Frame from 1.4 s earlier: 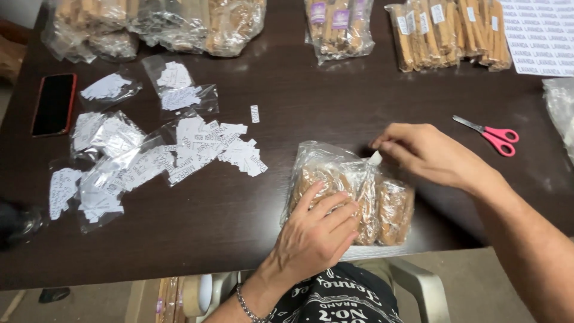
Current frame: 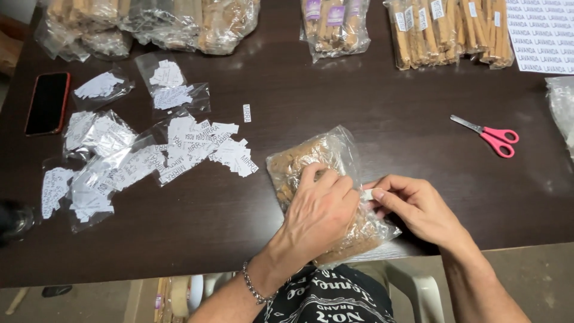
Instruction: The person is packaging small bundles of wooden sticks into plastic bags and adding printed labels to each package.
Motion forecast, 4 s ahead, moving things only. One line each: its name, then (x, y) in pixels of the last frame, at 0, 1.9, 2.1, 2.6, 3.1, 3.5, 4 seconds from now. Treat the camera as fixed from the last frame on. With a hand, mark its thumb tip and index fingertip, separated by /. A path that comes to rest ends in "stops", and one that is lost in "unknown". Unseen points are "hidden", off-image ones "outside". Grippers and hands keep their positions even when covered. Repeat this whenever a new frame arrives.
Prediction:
large clear bag of wood pieces: (332, 197) (412, 130) (427, 118) stops
small clear bag of paper labels: (128, 169) (128, 169) (128, 169) (115, 158) (112, 168) stops
white MIRRA label: (247, 113) (247, 113) (247, 113) (247, 113) (253, 118) (309, 160) (310, 162)
left hand: (353, 198)/(347, 207) (217, 228)/(199, 201) (193, 207)/(172, 179) (128, 176)/(126, 171) (182, 187)/(170, 170) (195, 162)/(191, 148) (203, 136)/(209, 127)
right hand: (375, 193)/(372, 205) (441, 122)/(432, 102) (336, 203)/(320, 176) (256, 170)/(243, 139) (266, 159)/(255, 117) (330, 160)/(315, 139) (364, 102)/(346, 91)

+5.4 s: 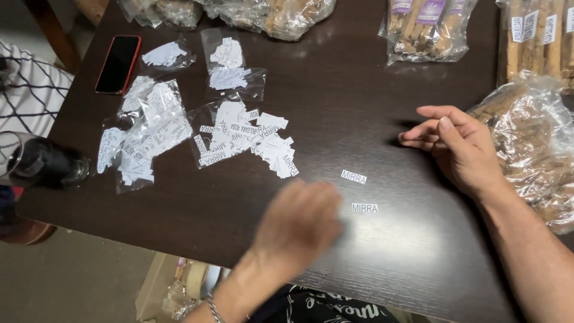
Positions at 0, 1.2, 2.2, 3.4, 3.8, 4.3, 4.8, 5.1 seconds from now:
white MIRRA label: (353, 177) (353, 177) (353, 177) (353, 177) (351, 176) (358, 165) (361, 166) (365, 167)
white MIRRA label: (291, 166) (291, 166) (291, 166) (291, 166) (291, 166) (347, 193) (356, 190) (361, 184)
bunch of ROSA BULGARA labels: hidden hidden (306, 207) (331, 216) (314, 214) (295, 225) (291, 224) (295, 226)
left hand: (339, 217)/(332, 214) (250, 169)/(271, 133) (293, 208)/(285, 175) (367, 234)/(339, 165) (350, 280)/(343, 236) (306, 268)/(289, 238) (284, 253)/(270, 231) (299, 261)/(297, 236)
right hand: (441, 121)/(420, 112) (437, 123)/(417, 113) (435, 122)/(415, 114) (434, 122)/(415, 114) (369, 208)/(351, 191) (362, 217)/(351, 196) (368, 213)/(359, 198) (432, 132)/(415, 147)

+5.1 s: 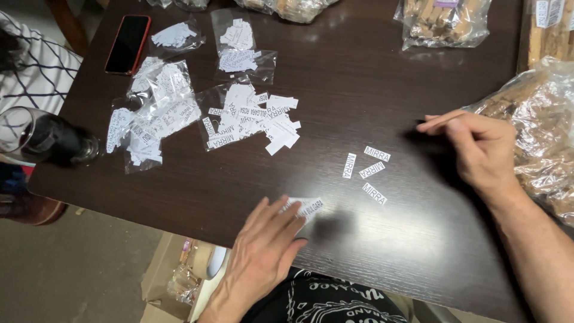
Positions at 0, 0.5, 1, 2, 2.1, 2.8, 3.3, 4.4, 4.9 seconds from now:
white MIRRA label: (375, 194) (375, 194) (375, 194) (375, 194) (375, 194) (372, 178) stops
bunch of ROSA BULGARA labels: (303, 209) (297, 220) stops
white ROSA BULGARA label: hidden hidden (267, 128) (371, 194) (370, 194) (305, 205) stops
white ROSA BULGARA label: hidden hidden hidden hidden hidden hidden hidden (282, 144) (294, 188)
left hand: (306, 243)/(305, 219) (274, 157)/(269, 127) (258, 132)/(258, 134) (312, 164)/(316, 159) (339, 206)/(356, 187) (290, 202)/(283, 162) (276, 137)/(297, 107) (271, 139)/(260, 130) (288, 149)/(280, 126)
right hand: (447, 117)/(429, 133) (449, 114)/(431, 129) (445, 114)/(426, 129) (437, 117)/(419, 130) (436, 118)/(418, 131) (379, 188)/(376, 132) (425, 132)/(421, 112) (420, 131)/(412, 118) (420, 131)/(411, 120)

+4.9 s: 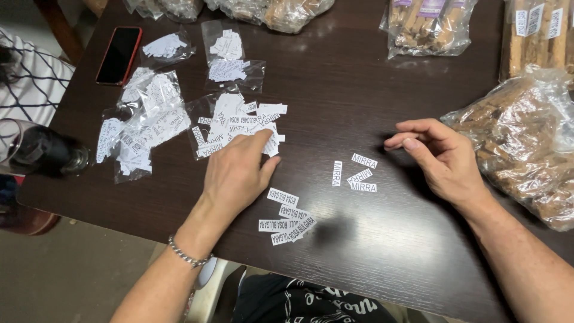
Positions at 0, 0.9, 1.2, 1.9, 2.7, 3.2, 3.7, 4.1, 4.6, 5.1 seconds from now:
white ROSA BULGARA label: (283, 196) (283, 196) (283, 196) (283, 196) (283, 196) (283, 196) (283, 196) (283, 196) (288, 206) (287, 209)
white ROSA BULGARA label: hidden hidden hidden hidden (276, 167) (268, 160) (269, 161) (267, 163) (278, 192) (279, 200)
white MIRRA label: hidden hidden hidden hidden hidden hidden (297, 129) (293, 126) (305, 130) (314, 124)
left hand: (278, 158)/(269, 136) (236, 142)/(246, 140) (246, 148)/(232, 139) (259, 161)/(249, 142) (283, 175)/(274, 143) (254, 162)/(263, 150) (247, 185)/(255, 167) (244, 181)/(259, 160) (253, 219)/(273, 195) (292, 175)/(291, 144)
right hand: (405, 139)/(398, 128) (402, 142)/(395, 132) (401, 140)/(393, 133) (401, 141)/(394, 133) (399, 146)/(392, 135) (350, 199)/(340, 172) (308, 171)/(304, 123) (284, 194)/(276, 141) (321, 157)/(309, 124) (325, 146)/(317, 117)

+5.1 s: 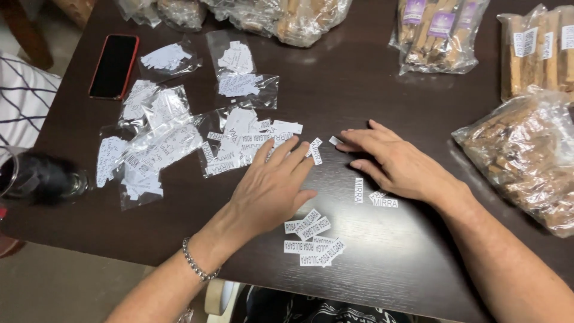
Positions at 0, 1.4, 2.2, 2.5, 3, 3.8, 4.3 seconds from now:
white MIRRA label: (316, 153) (369, 205) stops
white MIRRA label: (336, 141) (344, 128) (356, 126) (360, 126) hidden hidden (375, 229)
left hand: (315, 193)/(312, 161) (308, 236)/(304, 200) (318, 273)/(314, 237) (321, 284)/(317, 249) (332, 292)/(328, 261) (371, 236)/(375, 236) (370, 237)/(361, 221)
right hand: (349, 164)/(339, 134) (351, 129)/(338, 105) (366, 132)/(354, 125) (374, 119)/(345, 120) (375, 129)/(368, 134) (393, 243)/(388, 239) (393, 224)/(404, 215)

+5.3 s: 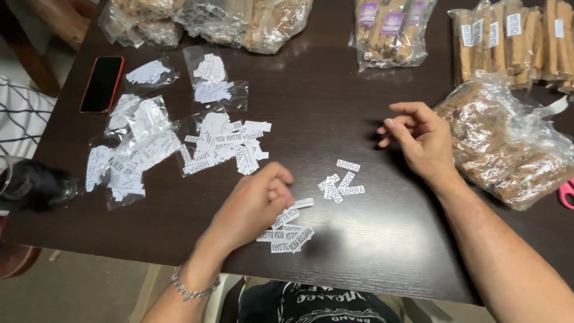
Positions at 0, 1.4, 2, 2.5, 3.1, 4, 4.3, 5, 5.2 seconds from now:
white MIRRA label: (301, 204) (330, 194) (330, 194) (330, 194) (330, 194) (330, 194) (330, 194) hidden hidden
white ROSA BULGARA label: hidden hidden hidden hidden hidden (277, 213) (259, 236) stops
white ROSA BULGARA label: hidden hidden hidden hidden hidden hidden (234, 170) (260, 191) (261, 194)
left hand: (283, 202)/(291, 184) (223, 156)/(230, 142) (227, 163)/(241, 158) (241, 163)/(251, 164) (244, 141)/(242, 130) (257, 207)/(255, 185) (226, 173)/(225, 161) (252, 217)/(254, 210) (255, 219)/(261, 210)
right hand: (389, 122)/(391, 106) (388, 125)/(388, 116) (387, 126)/(388, 118) (389, 125)/(390, 118) (372, 127)/(371, 120) (308, 182)/(311, 187) (320, 172)/(324, 176) (271, 195)/(270, 188) (273, 185)/(271, 179)

